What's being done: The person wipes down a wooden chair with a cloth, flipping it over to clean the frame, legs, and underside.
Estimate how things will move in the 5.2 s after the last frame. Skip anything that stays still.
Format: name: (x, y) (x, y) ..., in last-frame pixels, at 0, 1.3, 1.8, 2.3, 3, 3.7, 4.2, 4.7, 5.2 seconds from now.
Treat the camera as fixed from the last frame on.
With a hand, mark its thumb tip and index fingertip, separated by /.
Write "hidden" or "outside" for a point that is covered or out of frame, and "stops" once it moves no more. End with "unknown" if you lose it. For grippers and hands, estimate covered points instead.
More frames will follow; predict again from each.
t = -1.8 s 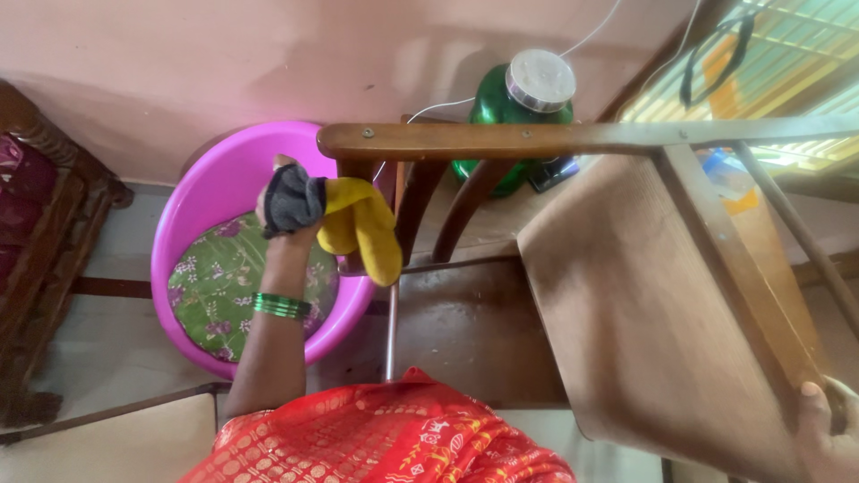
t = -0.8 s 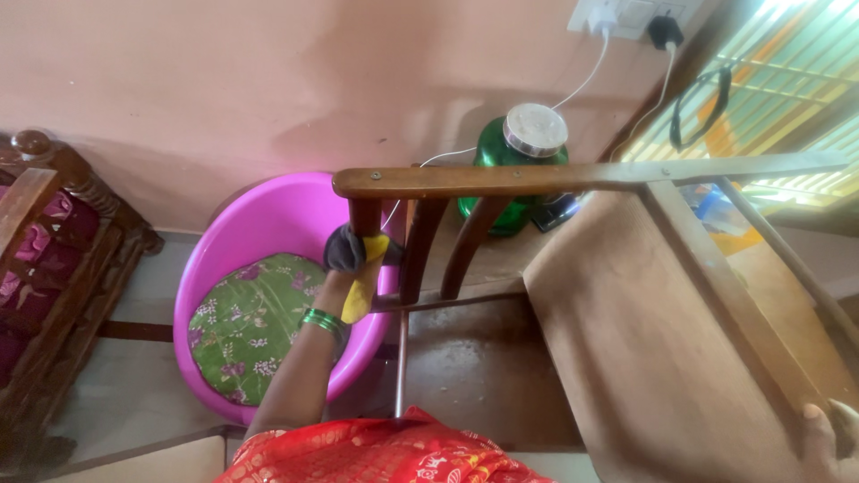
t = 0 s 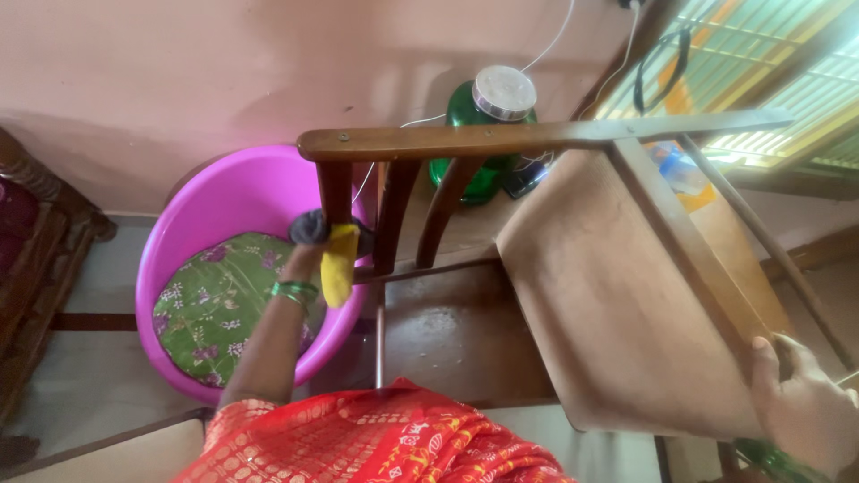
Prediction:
yellow and grey cloth: (333, 248) (336, 286) (374, 238) (398, 195) (385, 264) (401, 204) (388, 232) (389, 272) (383, 290)
left hand: (346, 226)/(346, 225) (352, 275)/(341, 282) (347, 237)/(361, 239) (394, 187)/(402, 180) (399, 251)/(390, 245) (410, 169)/(408, 169) (389, 201)/(394, 200) (400, 268)/(392, 257) (384, 302)/(375, 284)
right hand: (761, 340)/(788, 339) (761, 345)/(787, 348) (754, 340)/(776, 338) (749, 340)/(771, 336) (756, 352)/(780, 354) (753, 358)/(772, 359) (761, 364)/(785, 367) (772, 344)/(793, 349) (775, 358)/(798, 363)

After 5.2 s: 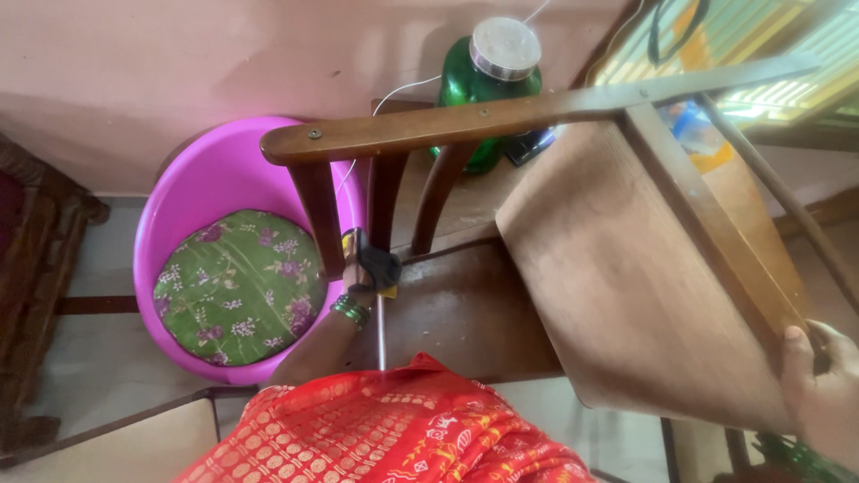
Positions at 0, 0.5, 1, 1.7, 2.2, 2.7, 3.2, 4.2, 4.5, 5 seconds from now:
yellow and grey cloth: (378, 268) (371, 287) (368, 265) (400, 236) (409, 258) (451, 234) (491, 222) (566, 98) (394, 115) (370, 115)
wooden chair with beige seat: (584, 239) (581, 243) (578, 233) (578, 238) (583, 241) (578, 245) (592, 247) (549, 246) (523, 250) (546, 245)
left hand: (380, 281)/(370, 263) (380, 299)/(369, 276) (376, 274)/(359, 241) (405, 245)/(395, 230) (417, 273)/(406, 241) (440, 233)/(424, 234) (484, 232)/(479, 213) (324, 156)/(287, 105) (328, 164)/(317, 146) (334, 163)/(319, 157)
right hand: (799, 333)/(822, 336) (796, 343)/(825, 347) (771, 331)/(801, 337) (769, 334)/(801, 338) (771, 341)/(802, 350) (762, 340)/(789, 339) (658, 360)/(671, 338) (574, 77)/(592, 65) (383, 113)/(408, 100) (375, 134)/(390, 90)

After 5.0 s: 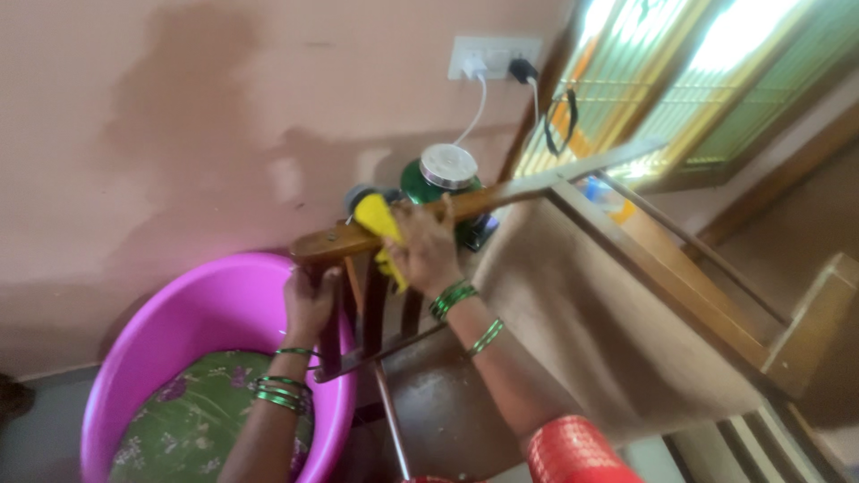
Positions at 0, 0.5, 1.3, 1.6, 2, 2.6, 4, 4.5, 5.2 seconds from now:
yellow and grey cloth: (380, 225) (541, 209) (563, 248) (608, 226) (737, 343) (595, 227) (737, 365) (605, 253) (489, 357)
wooden chair with beige seat: (530, 306) (547, 305) (545, 297) (554, 297) (563, 288) (558, 294) (579, 300) (565, 292) (563, 303)
left hand: (336, 272)/(321, 269) (331, 271)/(316, 272) (320, 266)/(313, 259) (319, 268)/(304, 259) (320, 264)/(298, 254) (321, 258)/(302, 256) (325, 265)/(309, 252) (319, 257)/(300, 249) (315, 265)/(298, 252)
right hand: (386, 238)/(392, 205) (555, 178)/(562, 206) (539, 213)/(559, 176) (579, 258)/(594, 215) (690, 368)/(725, 328) (544, 215)/(555, 171) (698, 368)/(721, 342) (562, 274)/(561, 246) (484, 361)/(479, 358)

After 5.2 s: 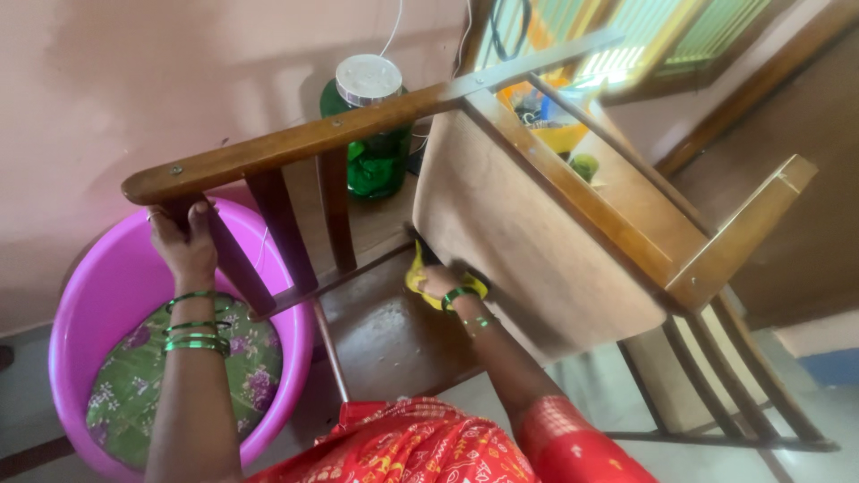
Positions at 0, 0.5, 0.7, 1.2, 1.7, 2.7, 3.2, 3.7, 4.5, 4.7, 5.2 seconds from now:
yellow and grey cloth: (436, 279) (434, 258) (441, 260) (396, 273) (398, 223) (503, 220) (447, 161) (423, 187) (452, 230) (451, 233) (459, 257)
wooden chair with beige seat: (472, 217) (486, 222) (486, 222) (486, 222) (491, 211) (503, 212) (503, 211) (501, 214) (497, 211) (500, 208) (499, 216)
left hand: (199, 202)/(176, 189) (282, 265)/(252, 263) (392, 304)/(389, 299) (377, 263)/(381, 251) (411, 223)/(397, 197) (531, 222)/(506, 172) (442, 96)/(441, 103) (414, 150)/(429, 154) (471, 209)/(469, 196) (472, 218)/(466, 208) (483, 241)/(477, 232)
right hand: (430, 284)/(427, 282) (464, 237)/(454, 228) (471, 228)/(459, 220) (455, 291)/(447, 265) (683, 257)/(705, 237) (687, 267)/(676, 243) (690, 270)/(677, 244) (694, 271)/(682, 243) (697, 276)/(685, 246) (696, 273)/(684, 246) (689, 272)/(675, 245)

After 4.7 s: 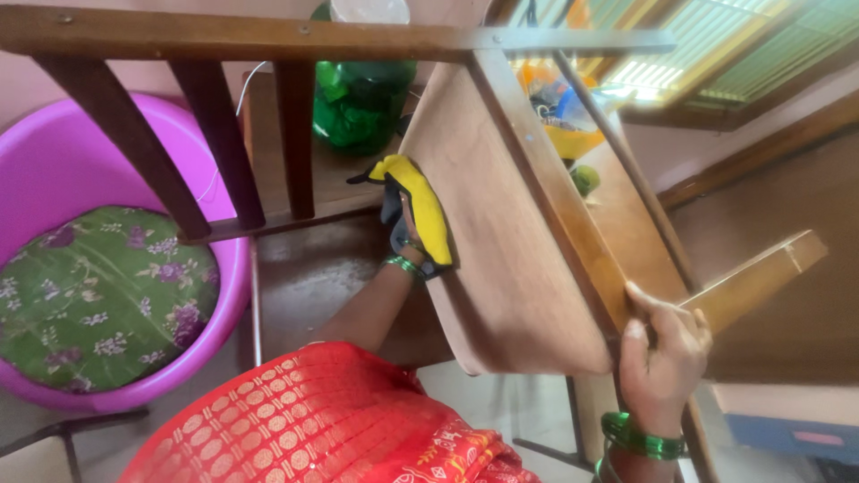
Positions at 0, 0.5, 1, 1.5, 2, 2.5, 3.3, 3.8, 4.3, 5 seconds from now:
yellow and grey cloth: (413, 212) (415, 238) (407, 241) (424, 208) (409, 271) (427, 209) (443, 255) (442, 122) (459, 197) (416, 308)
left hand: (439, 202)/(437, 190) (443, 229)/(442, 218) (427, 222)/(433, 225) (447, 210)/(447, 192) (420, 245)/(427, 244) (464, 207)/(441, 175) (469, 284)/(466, 258) (455, 118)/(459, 109) (475, 229)/(478, 207) (398, 343)/(417, 336)
right hand: (637, 322)/(634, 290) (630, 319)/(626, 287) (630, 321)/(627, 291) (628, 321)/(625, 289) (628, 321)/(623, 288) (624, 327)/(623, 294) (625, 329)/(624, 296) (621, 329)/(620, 294) (622, 324)/(617, 292) (627, 319)/(620, 288)

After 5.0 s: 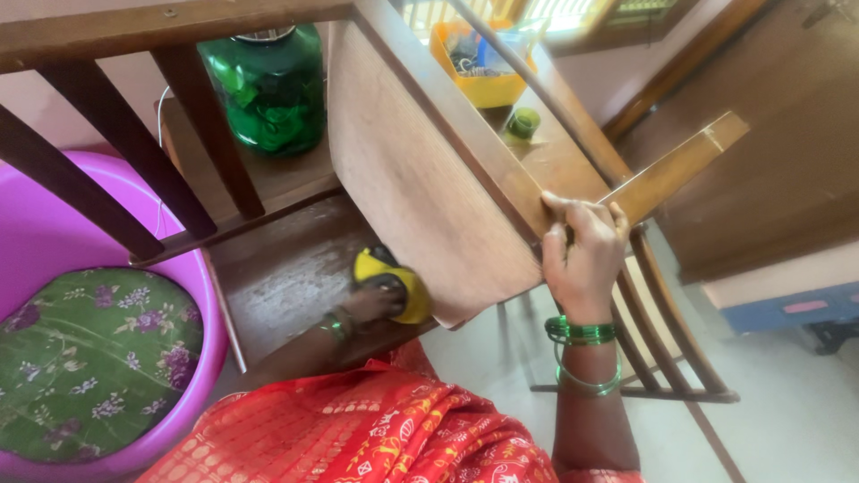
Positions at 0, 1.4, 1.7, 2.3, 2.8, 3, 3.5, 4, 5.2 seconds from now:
yellow and grey cloth: (393, 282) (354, 146) (344, 158) (398, 266) (352, 205) (372, 253) (357, 179) (377, 245) (365, 208)
left hand: (384, 319)/(401, 308) (359, 161)/(355, 150) (368, 166)/(358, 150) (397, 254)/(408, 255) (362, 185)/(352, 178) (380, 224)/(381, 209) (384, 172)/(371, 151) (378, 211)/(386, 210) (386, 187)/(367, 178)

